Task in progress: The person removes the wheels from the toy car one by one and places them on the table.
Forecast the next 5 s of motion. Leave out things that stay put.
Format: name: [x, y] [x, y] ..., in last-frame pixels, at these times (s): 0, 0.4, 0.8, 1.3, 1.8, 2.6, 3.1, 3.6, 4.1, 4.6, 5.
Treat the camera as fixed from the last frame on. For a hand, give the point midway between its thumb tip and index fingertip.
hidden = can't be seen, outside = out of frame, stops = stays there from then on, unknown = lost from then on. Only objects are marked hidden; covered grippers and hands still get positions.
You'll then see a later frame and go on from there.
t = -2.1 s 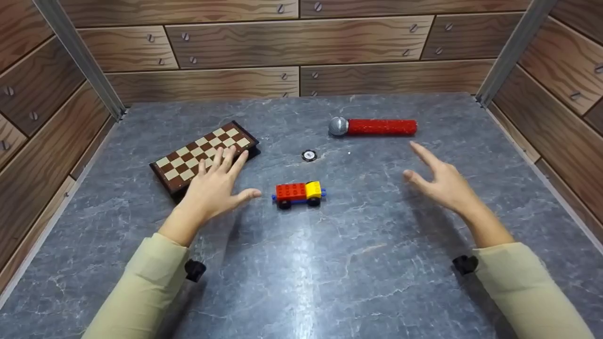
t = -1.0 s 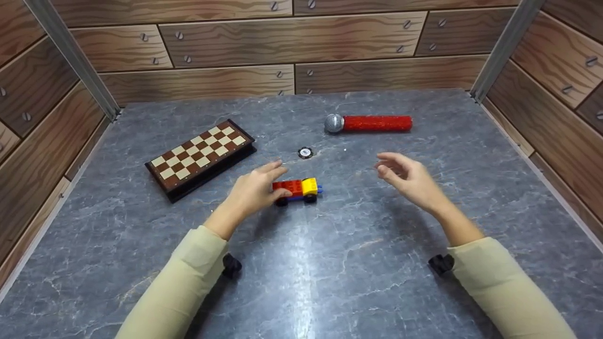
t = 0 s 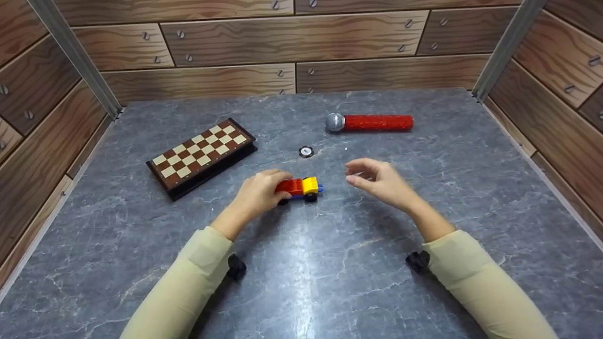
red and yellow toy car: [297, 188] [296, 188] [298, 189] [303, 181] [308, 172] [321, 165] [326, 167] [328, 171] [326, 177] stops
black toy wheel: [312, 197] [312, 197] [311, 199] [318, 190] [327, 179] [339, 167] hidden hidden hidden hidden [338, 164]
black toy wheel: [283, 202] [283, 202] [283, 202] [287, 196] [295, 189] [314, 185] [325, 185] [329, 190] [332, 195] stops
left hand: [301, 190] [300, 192] [301, 191] [303, 185] [309, 178] [324, 175] [324, 178] [326, 177] [328, 173] [331, 177] [329, 178]
right hand: [353, 178] [352, 179] [352, 179] [346, 180] [346, 174] [347, 157] [348, 155] [347, 158] [343, 160] stops

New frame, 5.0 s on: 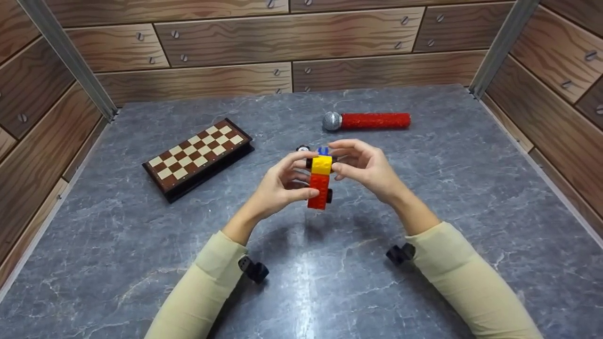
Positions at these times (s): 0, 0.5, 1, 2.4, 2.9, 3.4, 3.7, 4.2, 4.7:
right hand: [339, 162] [341, 167] [338, 176] [339, 174] [338, 175] [339, 176] stops

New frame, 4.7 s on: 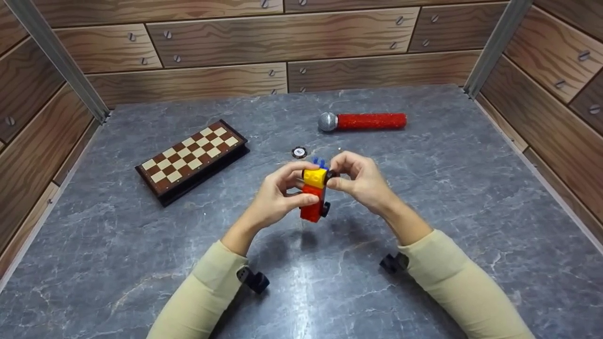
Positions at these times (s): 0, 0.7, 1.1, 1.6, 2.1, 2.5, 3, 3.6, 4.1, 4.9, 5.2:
red and yellow toy car: [313, 193] [302, 182] [300, 181] [299, 181] [295, 181] [299, 185] [300, 186] [299, 185] [299, 184] [296, 179] [298, 179]
black toy wheel: [331, 176] [330, 170] [334, 164] [334, 164] [338, 168] [340, 173] [341, 175] [342, 174] [342, 174] hidden hidden
black toy wheel: [325, 209] [317, 197] [315, 197] [313, 197] [309, 196] [312, 200] [312, 201] [313, 200] [313, 198] [312, 192] [314, 193]
left hand: [325, 187] [315, 177] [313, 175] [312, 176] [308, 176] [311, 180] [312, 180] [311, 179] [309, 177] [307, 172] [307, 172]
right hand: [336, 182] [337, 176] [341, 168] [342, 167] [347, 172] [348, 177] [350, 176] [353, 170] [349, 172] [329, 190] [323, 193]

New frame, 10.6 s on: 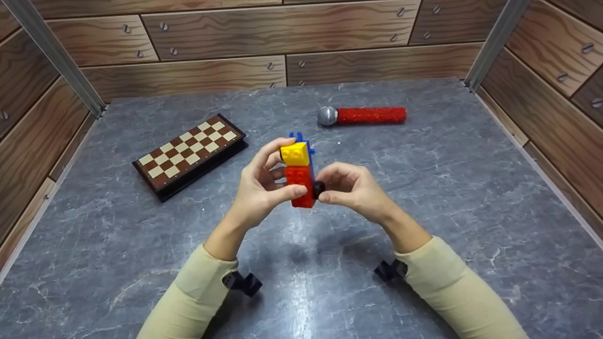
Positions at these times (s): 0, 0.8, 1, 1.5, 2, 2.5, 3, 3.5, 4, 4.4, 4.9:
red and yellow toy car: [299, 172] [301, 175] [302, 176] [304, 177] [303, 175] [298, 168] [291, 162] [294, 163] [295, 164] stops
black toy wheel: [318, 189] [321, 194] [322, 194] [322, 195] [322, 192] [329, 180] [330, 172] [341, 163] [355, 152] [364, 147] [366, 158]
left hand: [308, 169] [311, 172] [312, 172] [314, 174] [315, 171] [309, 166] [300, 158] [304, 158] [305, 159] stops
right hand: [326, 194] [328, 199] [328, 199] [328, 200] [327, 198] [337, 185] [340, 176] [351, 167] [365, 156] [372, 151] [374, 161]

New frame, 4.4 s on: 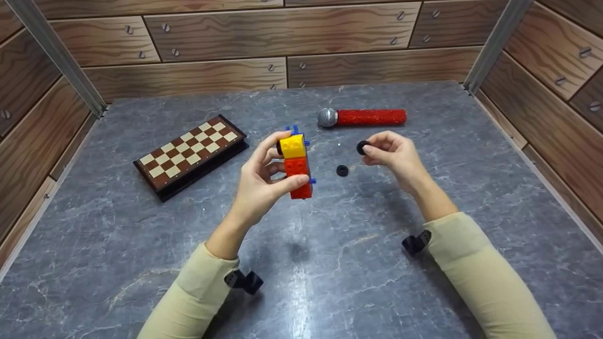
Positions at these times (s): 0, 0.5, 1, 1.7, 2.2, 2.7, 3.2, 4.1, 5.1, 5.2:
red and yellow toy car: [297, 165] [299, 166] [299, 167] [299, 167] [299, 168] [300, 168] [302, 169] [304, 171] [311, 178] [313, 179]
black toy wheel: [364, 148] [366, 159] [359, 166] [360, 168] [361, 169] [361, 169] hidden hidden hidden hidden
left hand: [307, 160] [309, 162] [310, 163] [309, 163] [310, 163] [312, 164] [313, 165] [315, 165] [324, 174] [326, 175]
right hand: [372, 152] [374, 163] [368, 170] [370, 171] [374, 170] [371, 166] [358, 165] [337, 162] [329, 164] [328, 165]

